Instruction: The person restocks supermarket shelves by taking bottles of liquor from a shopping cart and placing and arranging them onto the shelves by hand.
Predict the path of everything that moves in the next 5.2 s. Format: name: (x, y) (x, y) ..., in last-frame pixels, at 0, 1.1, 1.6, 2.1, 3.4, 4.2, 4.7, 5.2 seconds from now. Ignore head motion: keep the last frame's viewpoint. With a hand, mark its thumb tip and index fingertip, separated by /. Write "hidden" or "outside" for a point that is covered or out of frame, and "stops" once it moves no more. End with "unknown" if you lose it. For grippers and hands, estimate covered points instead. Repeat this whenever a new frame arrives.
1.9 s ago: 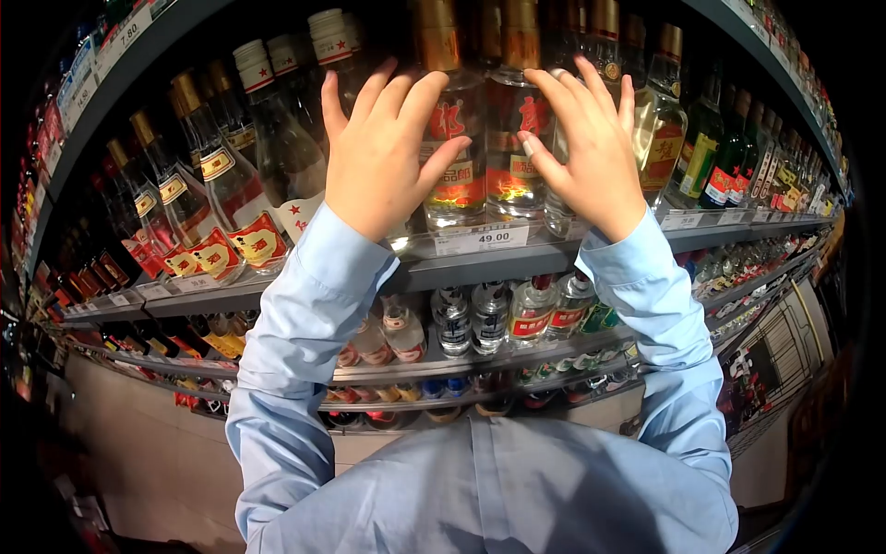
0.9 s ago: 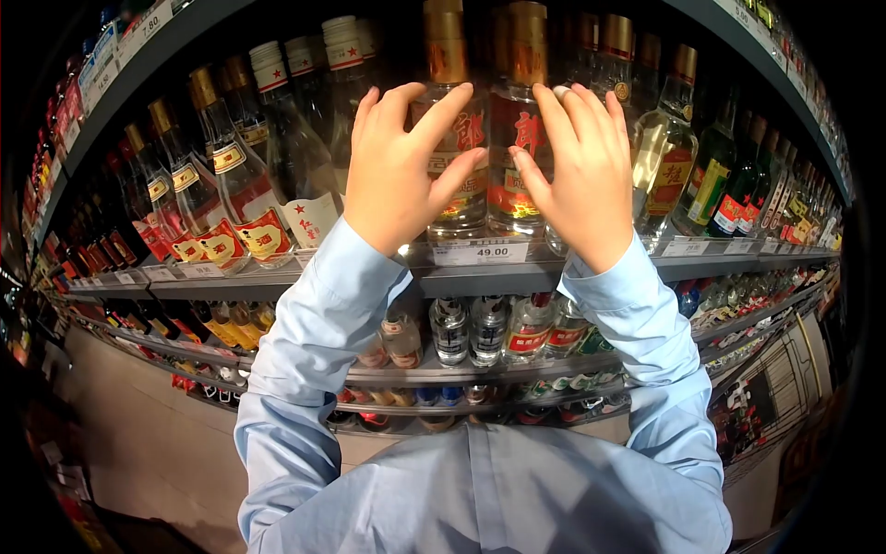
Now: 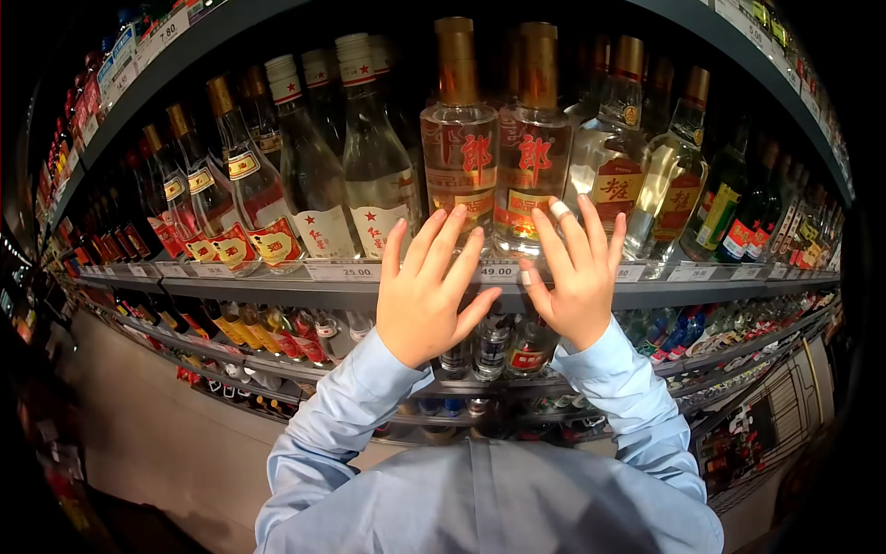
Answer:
left hand: (488, 290)/(480, 231) (487, 187)/(469, 114) (476, 186)/(463, 116) (476, 189)/(461, 116) (516, 452)/(518, 446) (681, 501)/(684, 493) (715, 474)/(716, 468) (727, 460)/(724, 460)
right hand: (531, 260)/(542, 216) (532, 184)/(555, 117) (539, 182)/(556, 116) (538, 183)/(556, 118) (561, 457)/(571, 456) (697, 509)/(704, 506) (734, 486)/(734, 483) (724, 451)/(728, 452)

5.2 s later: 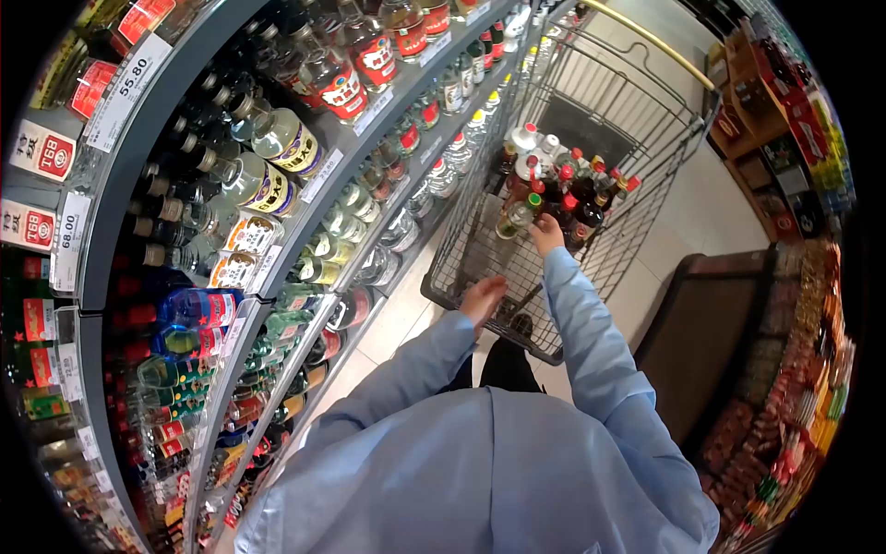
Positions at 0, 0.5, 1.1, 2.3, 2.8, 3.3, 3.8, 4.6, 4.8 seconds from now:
yellow liquor bottle with green label: (515, 220) (518, 213) (547, 256) (474, 405) (343, 473) (296, 485) (311, 451) (216, 465) (165, 507)
left hand: (503, 288)/(505, 280) (511, 290)/(511, 285) (531, 289)/(509, 262) (398, 435)/(455, 384) (296, 491)/(343, 451) (262, 517)/(290, 486) (286, 485)/(307, 464) (257, 518)/(227, 465) (230, 534)/(186, 483)
right hand: (526, 226)/(542, 214) (513, 207)/(518, 201) (548, 234)/(552, 233) (479, 308)/(486, 332) (280, 412)/(296, 422) (240, 415)/(253, 422) (271, 383)/(283, 392) (132, 376)/(154, 392) (62, 453)/(82, 457)

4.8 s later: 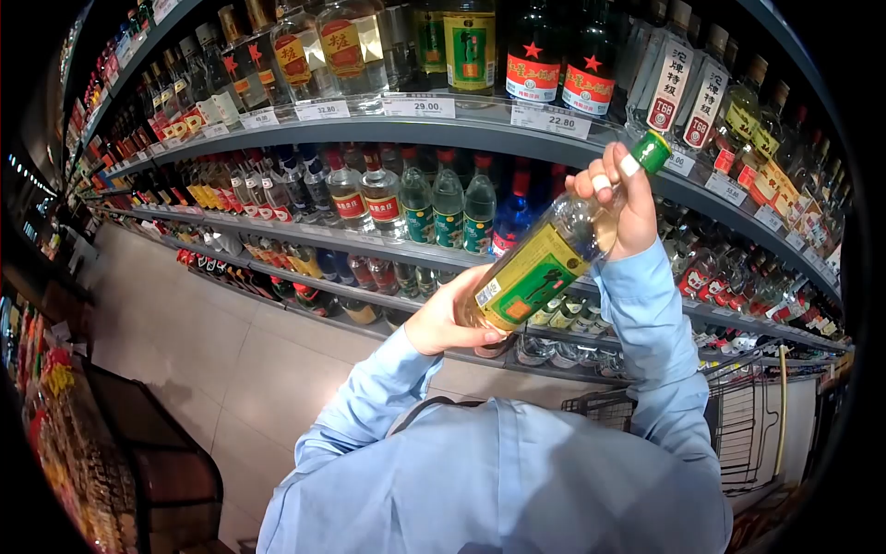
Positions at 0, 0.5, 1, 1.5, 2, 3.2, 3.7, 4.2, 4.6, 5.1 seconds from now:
yellow liquor bottle with green label: (544, 263) (451, 23) (409, 16) (423, 31) (420, 26) (431, 24) stops
yellow liquor bottle with green label: (471, 42) (471, 42) (471, 42) (471, 42) (471, 42) (471, 42) (467, 26) (464, 24) (462, 27) (454, 21)
left hand: (497, 339)/(510, 273) (427, 107)/(405, 36) (400, 77)/(368, 28) (414, 81)/(412, 40) (426, 83)/(419, 43) (431, 91)/(416, 49) (437, 93)/(422, 48) (443, 97)/(429, 47) (442, 98)/(428, 52) (442, 96)/(431, 55)
right hand: (624, 149)/(618, 176) outside outside outside outside outside outside outside outside outside

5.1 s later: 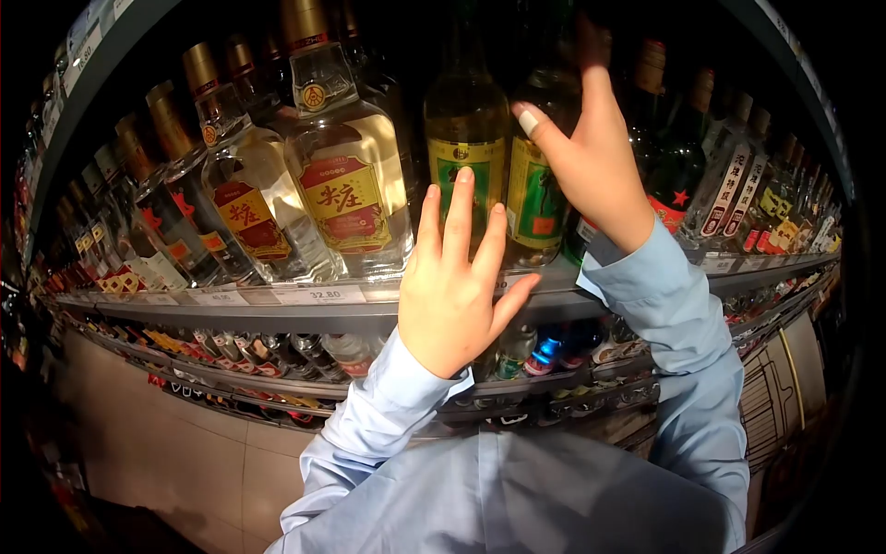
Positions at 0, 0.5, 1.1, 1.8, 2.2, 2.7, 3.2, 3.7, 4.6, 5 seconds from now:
yellow liquor bottle with green label: (467, 134) (468, 134) (467, 131) (468, 138) (464, 162) stops
yellow liquor bottle with green label: (541, 155) (545, 159) (542, 163) (542, 163) (547, 148) (547, 151) (543, 177) stops
left hand: (520, 277)/(503, 213) (521, 271)/(503, 198) (523, 277)/(497, 201) (520, 288)/(486, 219) (555, 307)/(540, 230) (569, 305)/(557, 228) (510, 357)/(516, 339) (454, 409)/(457, 405) (605, 519)/(614, 504) (648, 499)/(653, 490)
right hand: (521, 88)/(578, 14) (530, 132)/(583, 45) (506, 50)/outside outside outside outside (634, 140)/(642, 104) (588, 421)/(589, 411) (652, 529)/(652, 523) (653, 514)/(660, 501)

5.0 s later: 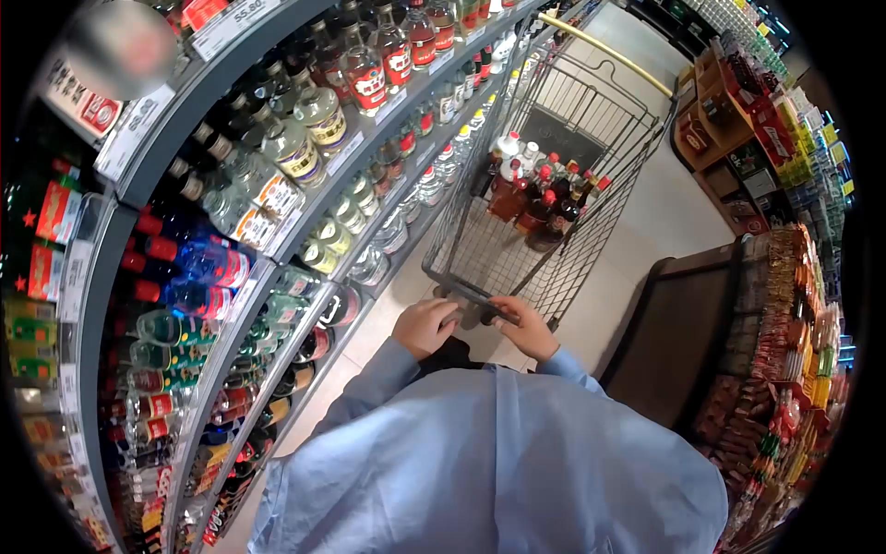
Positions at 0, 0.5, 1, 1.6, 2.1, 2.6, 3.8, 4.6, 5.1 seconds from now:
dark amber bottle with red label and gold cap: (545, 235) (545, 235) (545, 229) (545, 236) (567, 221) (563, 225) (546, 245) stops
left hand: (456, 323)/(456, 306) (510, 257)/(514, 243) (537, 260)/(532, 251) (532, 264)/(519, 254) (570, 250)/(555, 217) (541, 221)/(547, 225) (525, 267)/(514, 248) (492, 294)/(484, 291) (492, 293)/(486, 291)
right hand: (494, 324)/(494, 302) (533, 257)/(543, 244) (553, 221)/(556, 216) (549, 231)/(551, 222) (591, 174)/(596, 178) (585, 165)/(573, 167) (558, 241)/(551, 229) (546, 234)/(551, 226) (546, 233)/(551, 225)

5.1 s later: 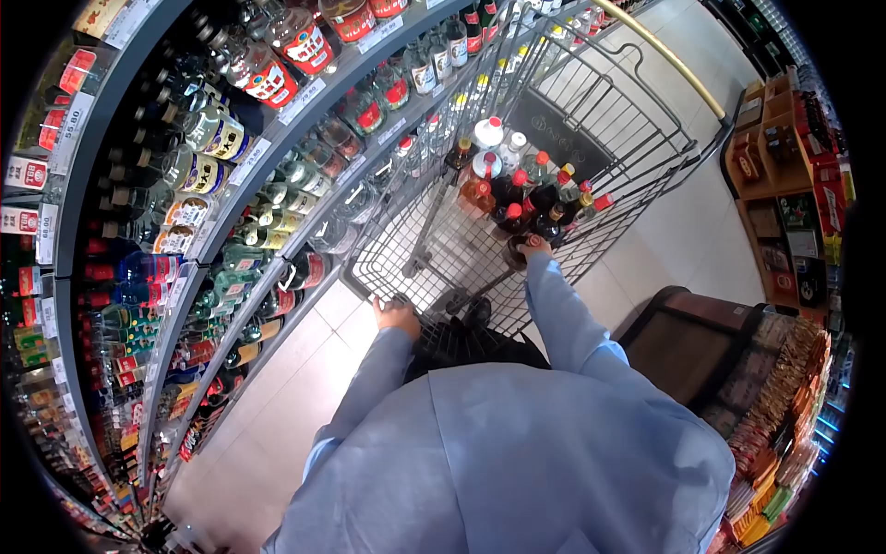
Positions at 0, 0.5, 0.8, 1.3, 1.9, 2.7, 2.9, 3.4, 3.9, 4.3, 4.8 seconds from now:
dark amber bottle with red label and gold cap: (521, 249) (503, 256) stops
wire shopping cart with yellow handle: (523, 187) (522, 192) (534, 195) (539, 214) (481, 284) (413, 394) (394, 411) (385, 436) (385, 435) (361, 443) (323, 452)
left hand: (410, 315)/(409, 309) (412, 315)/(408, 308) (414, 318)/(409, 308) (398, 329)/(396, 321) (380, 359)/(371, 348) (366, 417)/(364, 406) (356, 425)/(352, 411) (381, 449)/(344, 442) (389, 456)/(387, 453) (377, 457)/(376, 452) (352, 469)/(355, 464)
right hand: (514, 246)/(527, 236) (525, 232)/(543, 221) (558, 257)/(576, 256) (550, 273)/(564, 275) (517, 315)/(529, 313) (476, 377)/(483, 373) (468, 388)/(468, 375) (545, 375)/(550, 354) (501, 430)/(500, 415) (458, 435)/(470, 422) (423, 447)/(453, 436)

